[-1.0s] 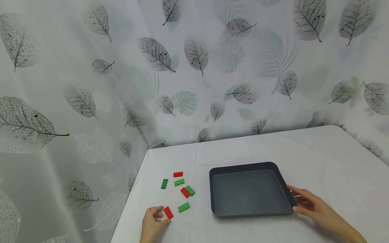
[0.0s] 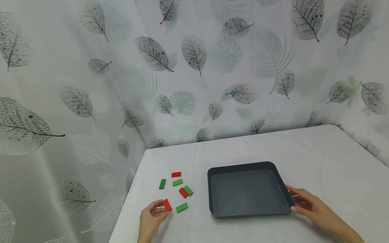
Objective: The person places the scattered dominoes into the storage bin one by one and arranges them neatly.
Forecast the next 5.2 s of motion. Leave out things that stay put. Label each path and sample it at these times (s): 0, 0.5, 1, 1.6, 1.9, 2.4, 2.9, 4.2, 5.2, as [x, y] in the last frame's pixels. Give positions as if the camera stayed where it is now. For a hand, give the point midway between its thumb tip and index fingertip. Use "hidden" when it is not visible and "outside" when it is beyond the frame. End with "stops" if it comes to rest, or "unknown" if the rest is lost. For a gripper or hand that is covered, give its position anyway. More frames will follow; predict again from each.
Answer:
red domino: [167, 205] [190, 186] [222, 179] [257, 179] [267, 181] [273, 185] stops
left hand: [168, 206] [191, 187] [222, 181] [257, 179] [268, 182] [274, 185] [278, 187] [215, 166] [161, 184]

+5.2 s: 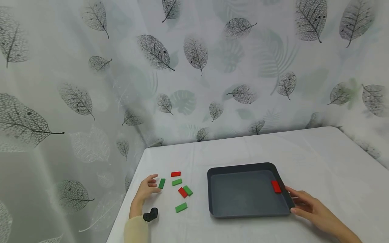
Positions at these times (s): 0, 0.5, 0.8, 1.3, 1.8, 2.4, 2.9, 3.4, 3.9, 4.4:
dark green domino: [162, 183] [162, 183] [162, 184] [161, 183] [166, 175] [197, 161] [231, 163] [258, 174] [268, 183] [271, 186]
left hand: [161, 184] [162, 185] [163, 184] [162, 184] [168, 176] [197, 163] [233, 164] [259, 174] [270, 184] [273, 186]

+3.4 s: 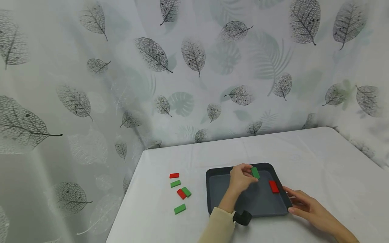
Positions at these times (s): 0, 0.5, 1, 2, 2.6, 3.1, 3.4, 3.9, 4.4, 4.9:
dark green domino: [256, 173] [266, 183] [268, 186] stops
left hand: [257, 174] [268, 184] [270, 186] [271, 186] [250, 166] [191, 165] [178, 181] [178, 204] [187, 210] [188, 211]

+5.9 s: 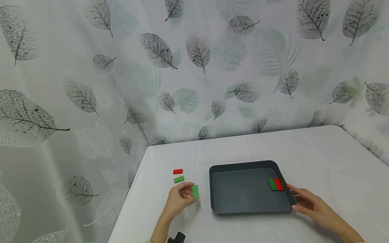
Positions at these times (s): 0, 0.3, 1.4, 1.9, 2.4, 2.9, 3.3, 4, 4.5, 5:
light green domino: [196, 192] [213, 180] [265, 179] [266, 184] stops
left hand: [197, 193] [215, 182] [267, 181] [269, 184] [269, 184] [269, 183] [263, 170] [189, 177] [186, 188] [186, 190]

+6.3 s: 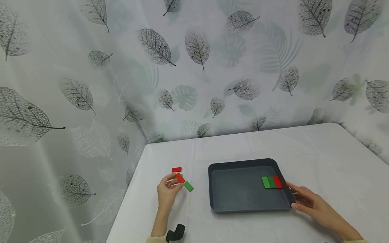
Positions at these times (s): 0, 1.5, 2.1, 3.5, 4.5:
red domino: [180, 178] [261, 176] [261, 183] stops
left hand: [181, 179] [262, 177] [262, 183] [259, 172] [187, 181]

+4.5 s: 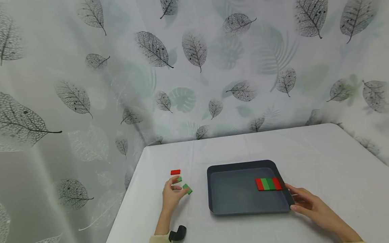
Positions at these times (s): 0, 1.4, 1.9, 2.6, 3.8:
light green domino: [188, 189] [185, 187] [195, 173] [240, 172] [254, 185]
left hand: [186, 184] [186, 188] [196, 174] [241, 173] [254, 185]

